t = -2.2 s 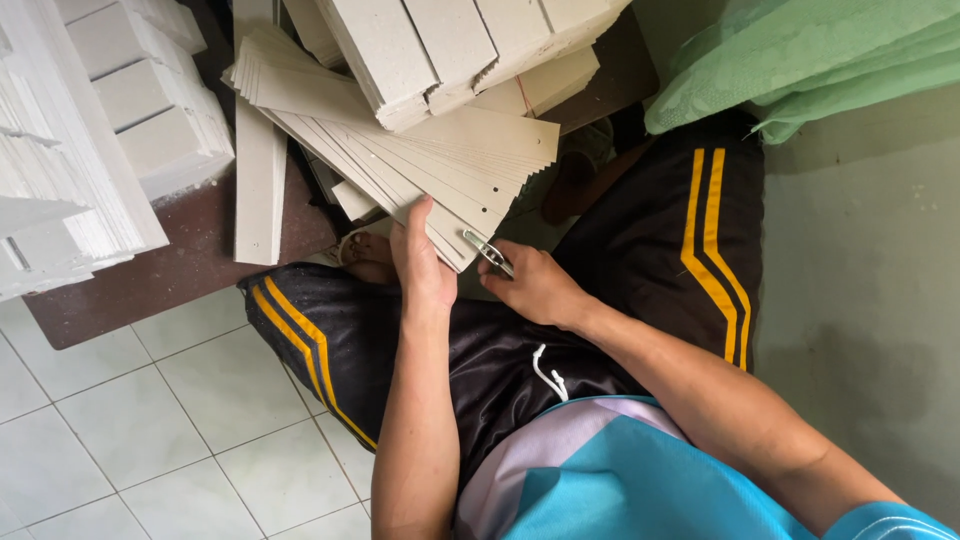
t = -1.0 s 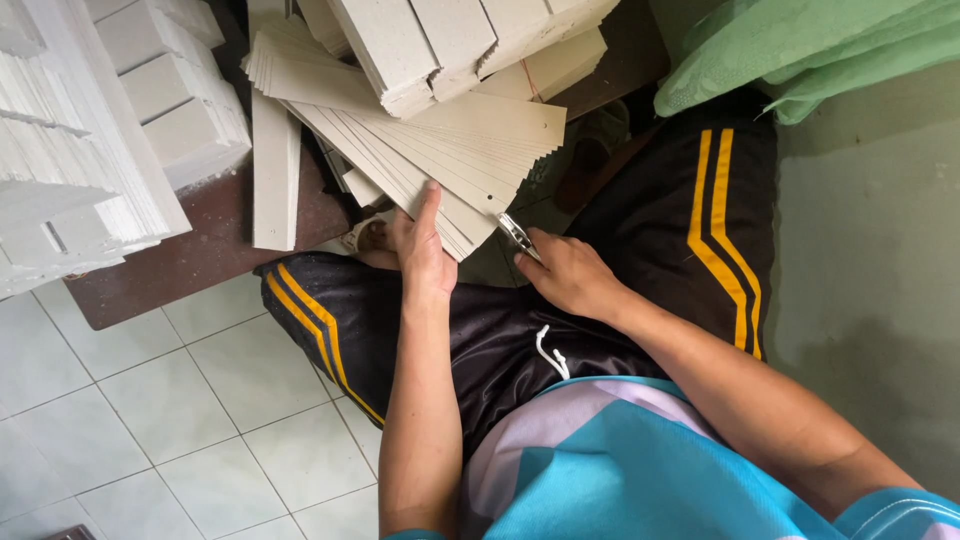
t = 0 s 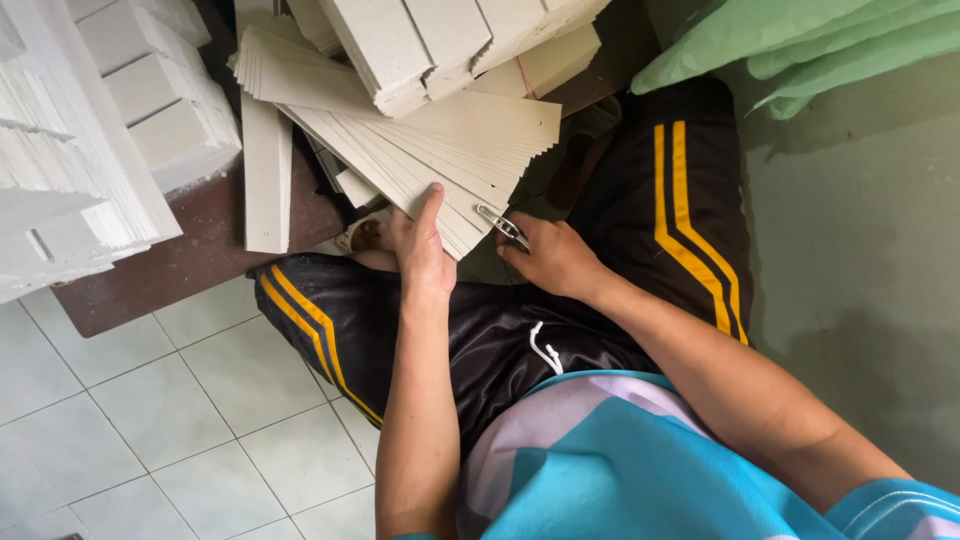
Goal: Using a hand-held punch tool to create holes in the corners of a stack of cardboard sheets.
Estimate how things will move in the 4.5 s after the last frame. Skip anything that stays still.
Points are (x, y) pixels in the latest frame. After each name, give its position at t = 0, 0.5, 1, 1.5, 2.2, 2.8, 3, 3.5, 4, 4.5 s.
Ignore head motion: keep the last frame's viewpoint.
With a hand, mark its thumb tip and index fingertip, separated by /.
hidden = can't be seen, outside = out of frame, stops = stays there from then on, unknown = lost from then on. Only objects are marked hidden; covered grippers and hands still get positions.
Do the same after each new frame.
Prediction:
metal hand-held hole punch: (502, 225) (509, 227) (494, 235) (495, 230) (506, 237) (492, 237) (493, 231) (505, 230) (491, 241) (494, 233)
right hand: (503, 250)/(508, 243) (507, 247)/(518, 231) (488, 258)/(506, 265) (490, 256)/(495, 251) (504, 258)/(528, 268) (483, 263)/(494, 262) (491, 255)/(494, 252) (506, 249)/(514, 246) (486, 264)/(494, 274) (486, 260)/(490, 256)

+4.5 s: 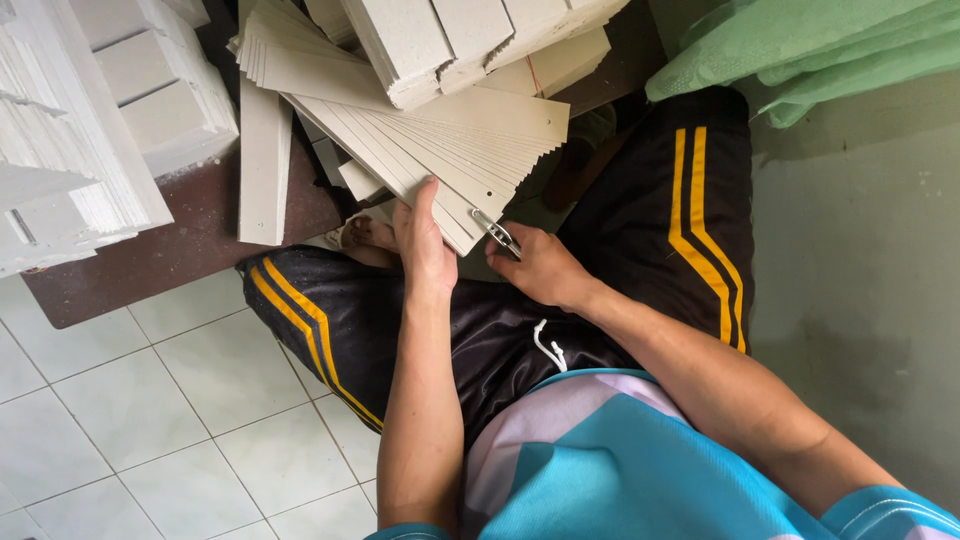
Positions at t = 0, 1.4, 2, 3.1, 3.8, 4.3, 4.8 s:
left hand: (440, 173)/(428, 171) (432, 166)/(427, 164) (437, 176)/(425, 173) (423, 190)/(417, 183) (430, 199)/(420, 188) (436, 192)/(417, 192) (439, 188)/(416, 183)
right hand: (488, 260)/(491, 255) (481, 265)/(485, 262) (509, 243)/(517, 247) (491, 263)/(512, 277) (493, 253)/(502, 252) (497, 257)/(515, 266) (476, 265)/(489, 272)

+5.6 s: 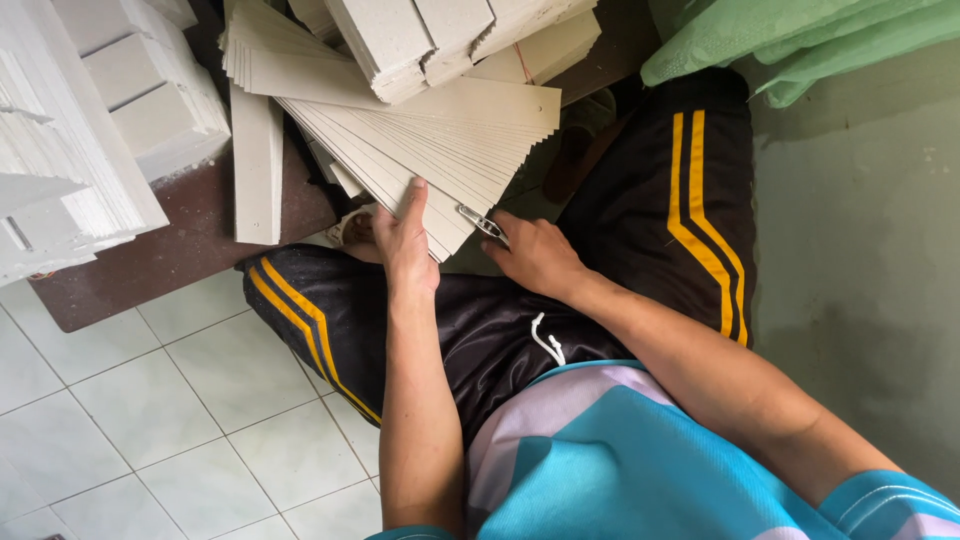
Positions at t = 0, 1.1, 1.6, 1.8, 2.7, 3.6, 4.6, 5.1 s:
metal hand-held hole punch: (483, 225) (484, 244) (483, 238) (484, 229) (495, 240) (480, 234) (493, 235) (477, 239)
left hand: (427, 184)/(418, 184) (408, 188)/(410, 182) (423, 188)/(416, 178) (426, 191)/(416, 180) (432, 178)/(417, 176) (420, 184)/(408, 174) (413, 186)/(397, 182) (411, 203)/(406, 196)
right hand: (486, 245)/(499, 242) (483, 261)/(502, 271) (478, 262)/(481, 259) (485, 253)/(492, 251) (493, 262)/(509, 258) (475, 261)/(480, 254) (496, 252)/(510, 257) (477, 262)/(492, 264)

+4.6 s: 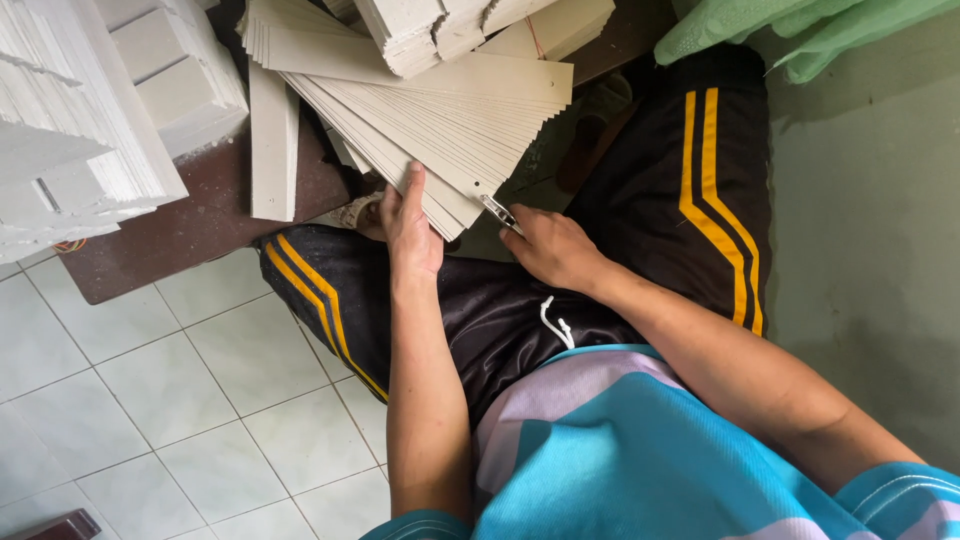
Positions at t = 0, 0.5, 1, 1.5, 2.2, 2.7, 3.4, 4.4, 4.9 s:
right hand: (504, 232)/(518, 238) (485, 241)/(500, 244) (498, 228)/(516, 222) (491, 245)/(512, 248) (475, 246)/(484, 245) (493, 231)/(505, 225) (502, 227)/(522, 238) (493, 240)/(496, 238) (497, 231)/(507, 222)

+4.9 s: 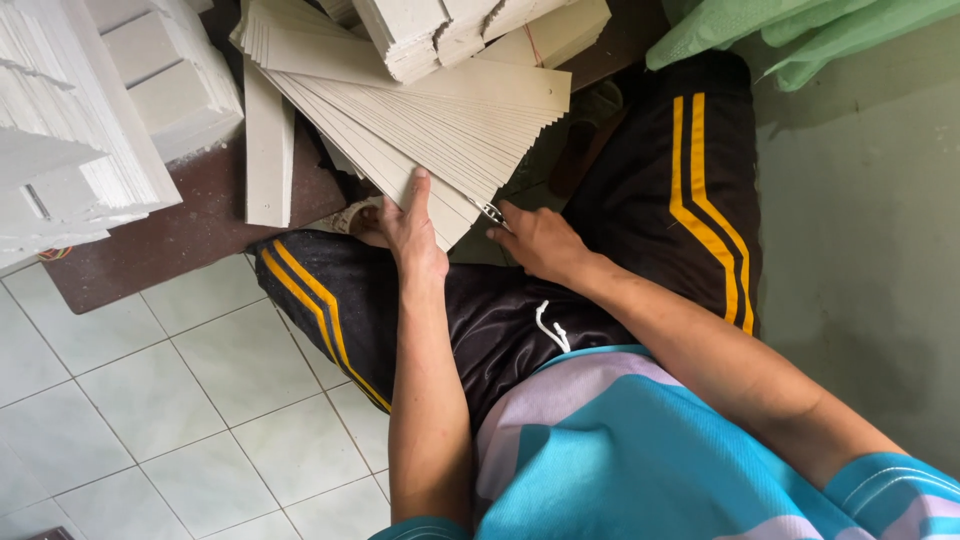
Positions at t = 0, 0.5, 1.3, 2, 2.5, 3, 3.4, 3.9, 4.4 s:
metal hand-held hole punch: (494, 214) (487, 236) (483, 224) (501, 222) (498, 222) (495, 228) (473, 237) (483, 224) (491, 219)
left hand: (424, 178)/(412, 174) (426, 174)/(413, 172) (431, 174)/(414, 162) (379, 170)/(397, 155) (397, 169)/(403, 154) (398, 180)/(398, 177) (400, 182)/(399, 180) (415, 179)/(407, 169) (419, 179)/(413, 176)
right hand: (496, 235)/(505, 227) (481, 251)/(508, 261) (480, 250)/(492, 243) (506, 241)/(521, 238) (505, 243)/(518, 248) (502, 249)/(515, 252) (474, 255)/(490, 263) (486, 251)/(492, 245) (497, 238)/(506, 232)

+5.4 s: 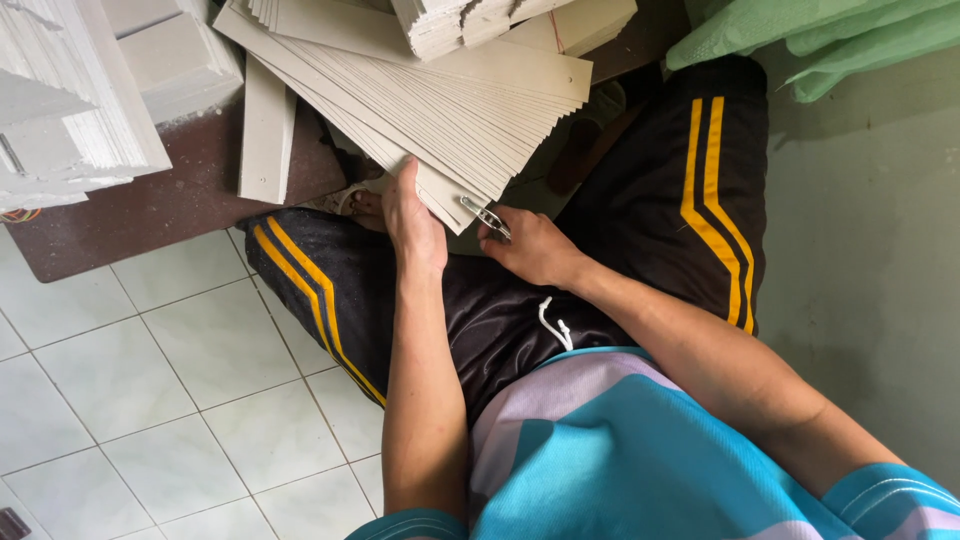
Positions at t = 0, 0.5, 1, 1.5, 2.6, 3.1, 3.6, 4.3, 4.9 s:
left hand: (412, 159)/(413, 148) (419, 160)/(416, 158) (422, 161)/(419, 160) (423, 167)/(420, 165) (409, 169)/(409, 166) (392, 150)/(404, 136) (393, 164)/(399, 153) (396, 158)/(403, 149) (408, 161)/(407, 149)
right hand: (479, 244)/(484, 240) (500, 226)/(515, 219) (503, 225)/(507, 220) (482, 248)/(500, 257) (497, 233)/(505, 220) (498, 230)/(515, 232) (483, 250)/(502, 258) (475, 245)/(492, 255) (473, 248)/(474, 248)

